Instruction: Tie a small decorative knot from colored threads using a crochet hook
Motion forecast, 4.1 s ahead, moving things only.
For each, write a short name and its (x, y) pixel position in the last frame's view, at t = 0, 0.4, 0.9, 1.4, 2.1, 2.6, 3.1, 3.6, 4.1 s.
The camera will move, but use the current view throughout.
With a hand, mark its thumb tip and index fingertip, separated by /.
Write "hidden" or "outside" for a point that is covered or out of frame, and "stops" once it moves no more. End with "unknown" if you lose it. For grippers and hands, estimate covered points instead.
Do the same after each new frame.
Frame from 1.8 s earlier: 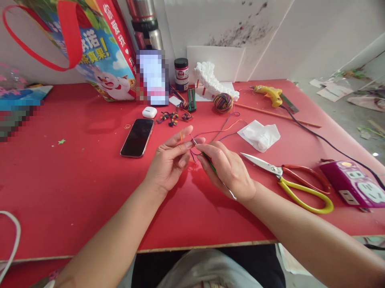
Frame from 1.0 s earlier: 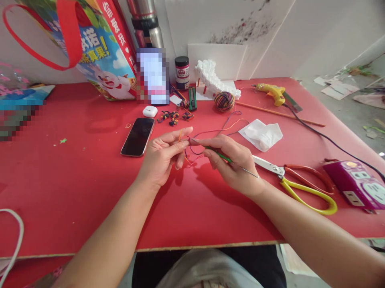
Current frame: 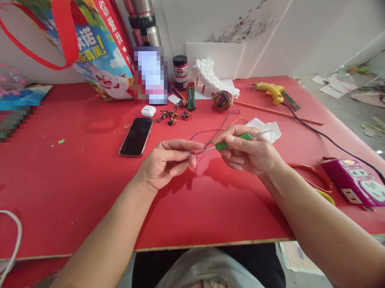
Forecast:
green-handled crochet hook: (233, 142) (227, 140) (222, 140) (220, 140) (221, 139) (222, 146) (223, 147) (225, 146) (222, 148)
multicolored thread strand: (196, 153) (194, 149) (193, 146) (191, 145) (191, 144) (190, 143) (190, 144) (196, 145) (194, 144)
left hand: (194, 156)/(202, 147) (198, 148)/(202, 136) (197, 143)/(198, 132) (194, 141)/(194, 132) (193, 141)/(192, 129) (190, 138)/(191, 127) (187, 141)/(191, 125) (197, 142)/(196, 129) (194, 142)/(193, 133)
right hand: (225, 137)/(224, 146) (222, 134)/(214, 139) (219, 129)/(210, 134) (217, 129)/(207, 136) (217, 128)/(209, 134) (215, 139)/(209, 138) (217, 140)/(208, 139) (217, 136)/(209, 139) (214, 139)/(208, 139)

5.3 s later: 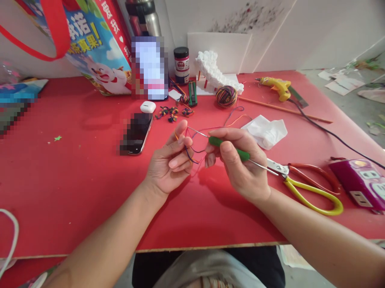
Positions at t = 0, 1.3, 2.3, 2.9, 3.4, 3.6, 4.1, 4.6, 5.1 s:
green-handled crochet hook: (229, 149) (224, 147) (229, 155) (224, 158) (221, 160) (224, 159) (230, 153) stops
multicolored thread strand: (188, 144) (195, 144) (196, 145) (198, 146) (199, 147) (197, 146) (191, 144) stops
left hand: (187, 135)/(184, 116) (196, 143)/(196, 129) (202, 144)/(188, 107) (204, 146)/(193, 111) (205, 144)/(188, 108) (204, 146)/(191, 110) (195, 145)/(191, 108) (190, 138)/(181, 107) (195, 146)/(188, 107)
right hand: (222, 143)/(212, 137) (214, 140)/(206, 137) (216, 147)/(207, 143) (212, 154)/(204, 142) (208, 156)/(201, 144) (212, 157)/(204, 142) (221, 150)/(209, 139) (222, 147)/(209, 140) (222, 145)/(210, 139)

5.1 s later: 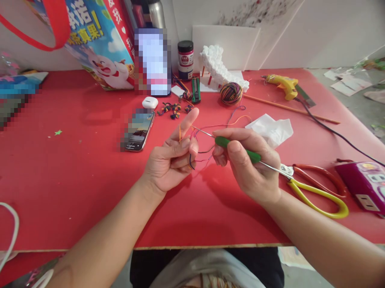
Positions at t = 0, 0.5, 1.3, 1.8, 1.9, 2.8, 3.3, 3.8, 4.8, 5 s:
green-handled crochet hook: (238, 150) (243, 153) (227, 152) (237, 158) (238, 161) (239, 154) (234, 155) (231, 155) stops
multicolored thread strand: (192, 140) (200, 146) (197, 147) (204, 149) (205, 148) (203, 142) stops
left hand: (199, 144)/(192, 103) (206, 148)/(186, 101) (207, 147)/(192, 98) (212, 152)/(203, 108) (211, 150)/(199, 106) (210, 143)/(191, 102) (212, 145)/(198, 108) (213, 146)/(195, 109) (210, 142)/(195, 104) (213, 146)/(196, 107)
right hand: (229, 144)/(215, 137) (232, 143)/(218, 144) (217, 143)/(199, 130) (220, 152)/(214, 148) (220, 154)/(213, 151) (225, 141)/(219, 145) (221, 144)/(217, 142) (218, 145)/(213, 144) (202, 156)/(210, 144) (206, 162)/(209, 147)

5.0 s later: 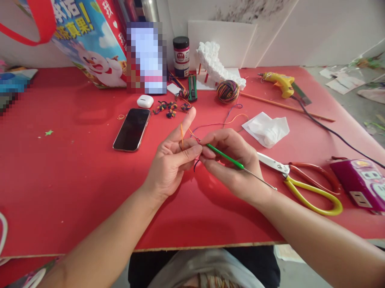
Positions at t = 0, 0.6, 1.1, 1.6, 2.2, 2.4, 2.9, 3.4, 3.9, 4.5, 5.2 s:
green-handled crochet hook: (226, 157) (224, 155) (230, 152) (225, 151) (224, 152) (227, 152) (229, 151) (233, 150) (225, 158) (225, 157) (233, 154)
multicolored thread strand: (199, 144) (196, 143) (195, 142) (197, 142) (193, 141) (192, 139) (188, 138) (188, 138) (195, 141) (196, 141) (189, 138)
left hand: (208, 146)/(191, 106) (203, 143)/(187, 103) (201, 142)/(185, 103) (204, 139)/(187, 102) (199, 142)/(188, 103) (198, 140)/(185, 100) (193, 142)/(183, 99) (192, 141)/(186, 99) (201, 144)/(193, 103) (201, 143)/(191, 101) (195, 141)/(186, 96)
right hand: (202, 162)/(205, 147) (208, 155)/(208, 152) (213, 146)/(210, 150) (214, 146)/(204, 140) (217, 148)/(207, 140) (220, 145)/(208, 140) (220, 146)/(208, 138) (224, 144)/(210, 139) (212, 157)/(204, 141) (213, 156)/(203, 141) (220, 151)/(208, 143)

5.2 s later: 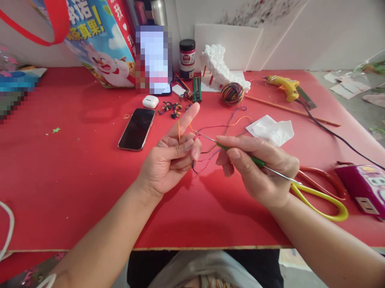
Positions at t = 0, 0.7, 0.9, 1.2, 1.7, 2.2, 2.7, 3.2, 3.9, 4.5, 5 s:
green-handled crochet hook: (241, 154) (227, 158) (232, 157) (230, 154) (230, 153) (239, 150) (240, 151) (241, 152) (245, 150) (245, 148) (236, 143)
multicolored thread strand: (196, 138) (202, 141) (201, 142) (205, 143) (197, 139) (195, 137) (193, 136) (192, 137) (185, 143) (184, 144) (200, 144)
left hand: (202, 141)/(193, 97) (208, 143)/(197, 104) (207, 143)/(197, 104) (211, 142)/(199, 106) (202, 141)/(192, 100) (201, 140)/(188, 96) (196, 136)/(190, 97) (191, 135)/(190, 98) (184, 147)/(204, 115) (183, 146)/(204, 117) (200, 148)/(214, 122)
right hand: (227, 151)/(215, 143) (216, 154)/(203, 143) (219, 156)/(210, 140) (218, 151)/(209, 142) (217, 154)/(209, 139) (225, 148)/(216, 140) (227, 148)/(218, 138) (228, 148)/(218, 142) (232, 148)/(226, 144) (233, 145)/(229, 142) (228, 136)/(220, 140)

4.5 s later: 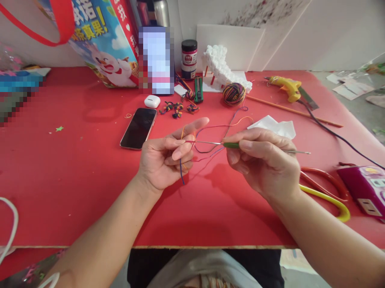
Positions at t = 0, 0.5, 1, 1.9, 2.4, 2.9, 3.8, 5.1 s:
green-handled crochet hook: (247, 147) (237, 142) (230, 141) (240, 141) (245, 138) (246, 141) (222, 158) (230, 154)
multicolored thread strand: (186, 143) (201, 143) (202, 142) (204, 150) (205, 148) (205, 147) (199, 139) (199, 142)
left hand: (184, 145)/(206, 116) (202, 147)/(216, 121) (204, 145)/(214, 122) (203, 149)/(213, 133) (209, 149)/(218, 132) (208, 146)/(215, 130) (202, 136)/(206, 118) (200, 139)/(207, 126)
right hand: (235, 144)/(230, 141) (229, 136)/(222, 139) (221, 130)/(221, 139) (231, 132)/(227, 142) (236, 128)/(229, 138) (235, 130)/(227, 141) (212, 156)/(202, 139) (221, 148)/(210, 145)

